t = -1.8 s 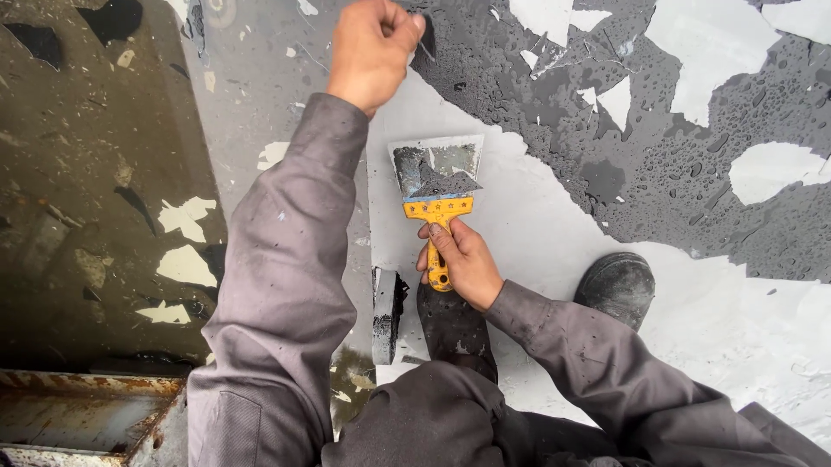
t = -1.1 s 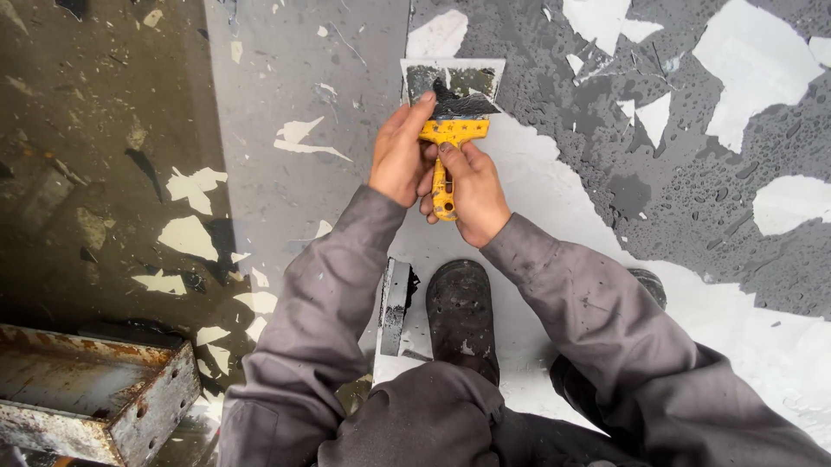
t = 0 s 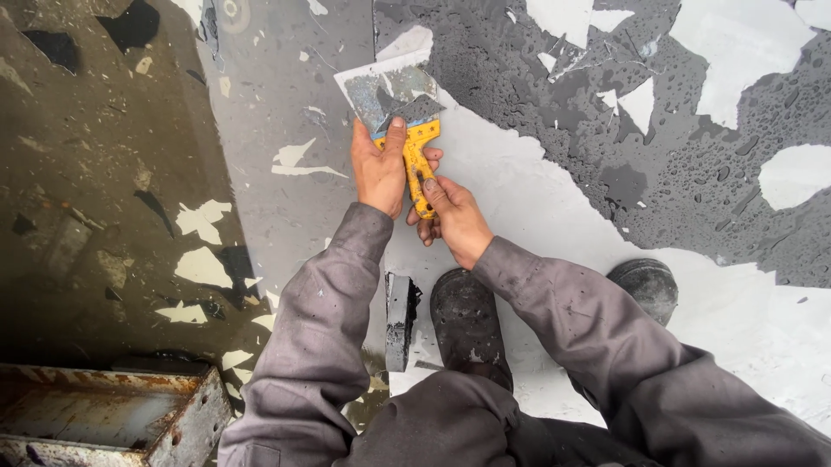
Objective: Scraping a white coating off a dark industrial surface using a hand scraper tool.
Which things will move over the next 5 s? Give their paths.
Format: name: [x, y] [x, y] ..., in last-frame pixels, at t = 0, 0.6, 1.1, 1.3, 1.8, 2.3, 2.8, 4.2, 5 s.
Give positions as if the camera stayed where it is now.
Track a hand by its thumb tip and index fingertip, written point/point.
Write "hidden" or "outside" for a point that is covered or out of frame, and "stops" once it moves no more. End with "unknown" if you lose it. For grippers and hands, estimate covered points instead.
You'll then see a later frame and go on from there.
yellow-handled hand scraper: [405, 130] [416, 101] [440, 165] [425, 192] [442, 172] [442, 125] [512, 175] [476, 216] [464, 202]
left hand: [401, 115]/[391, 111] [409, 76]/[390, 66] [439, 169]/[435, 160] [417, 194]/[426, 190] [443, 162]/[439, 160] [447, 108]/[430, 117] [503, 169]/[502, 159] [449, 204]/[432, 203] [471, 200]/[480, 212]
right hand: [431, 178]/[416, 188] [430, 152]/[415, 166] [454, 224]/[442, 230] [438, 243]/[426, 243] [450, 225]/[436, 235] [448, 179]/[433, 189] [509, 230]/[492, 233] [480, 263]/[468, 272] [467, 252]/[453, 258]

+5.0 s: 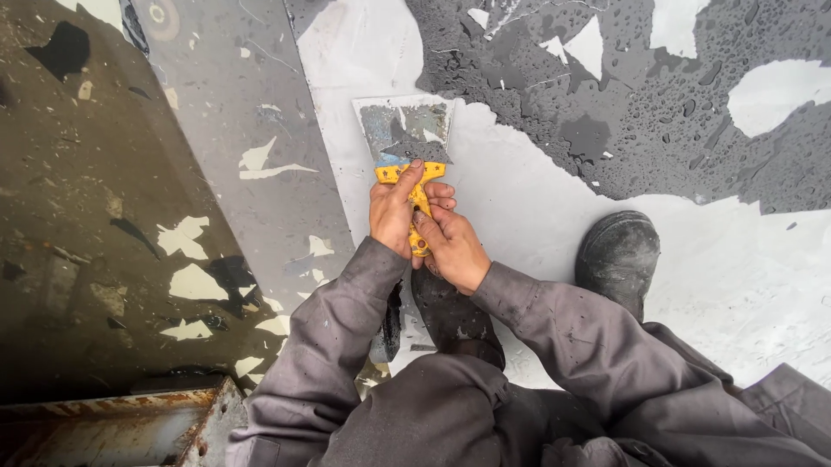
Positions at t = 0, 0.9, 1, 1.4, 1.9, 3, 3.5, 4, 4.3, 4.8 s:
yellow-handled hand scraper: [409, 166] [435, 119] [437, 122] [453, 103] [455, 144] [539, 192] [457, 205] [462, 177] [454, 191] [510, 105]
left hand: [415, 163]/[429, 174] [445, 117]/[456, 126] [447, 115]/[457, 126] [462, 93]/[475, 112] [468, 147]/[482, 155] [544, 194]/[562, 206] [450, 198]/[473, 207] [459, 180]/[480, 188] [454, 184]/[466, 197] [514, 98]/[525, 123]
right hand: [420, 219]/[408, 227] [443, 178]/[432, 187] [444, 178]/[432, 186] [450, 162]/[435, 169] [470, 199]/[451, 204] [535, 226]/[517, 221] [459, 235]/[444, 234] [466, 216]/[454, 219] [449, 220]/[440, 227] [511, 144]/[491, 160]

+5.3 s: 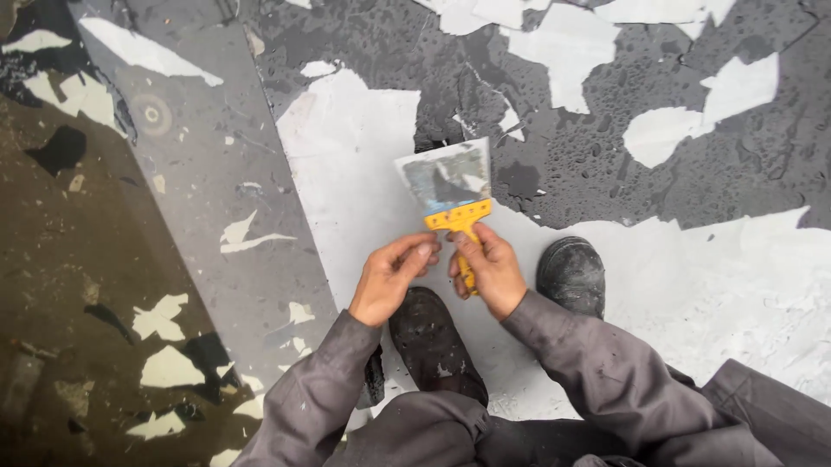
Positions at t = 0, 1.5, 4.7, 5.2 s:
yellow-handled hand scraper: [456, 208] [765, 206] outside [177, 53]
bunch of loose white coating flakes: [569, 52] [569, 52] [569, 52] [34, 23]
left hand: [425, 251]/[434, 246] [350, 326]/[336, 316] [331, 325]/[321, 315] [321, 320]/[312, 306]
right hand: [462, 238]/[452, 238] [788, 210]/[793, 211] outside [208, 52]/[205, 34]

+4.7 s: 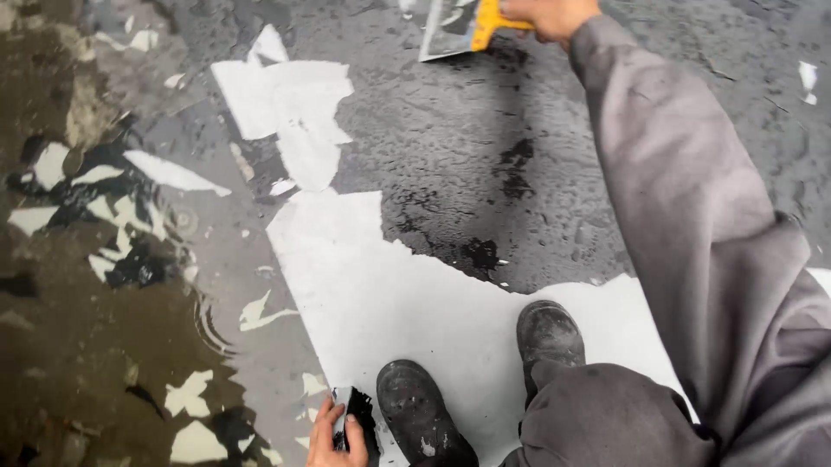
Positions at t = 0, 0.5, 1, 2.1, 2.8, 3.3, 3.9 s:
yellow-handled hand scraper: [480, 21] [230, 177] [619, 181] [593, 291] [582, 288] [588, 287] [617, 250]
bunch of loose white coating flakes: [292, 110] [140, 164] hidden hidden hidden hidden hidden
left hand: [348, 417]/[338, 406] [340, 415]/[331, 399] [383, 388]/[369, 366] [579, 291]/[552, 287] [575, 285]/[578, 308] [585, 286]/[587, 313] [611, 260]/[618, 289]
right hand: [501, 12]/[506, 22] [256, 174]/[255, 161] [618, 214]/[599, 222] [590, 312]/[581, 316] [582, 303]/[574, 309] [586, 305]/[579, 315] [614, 277]/[606, 285]

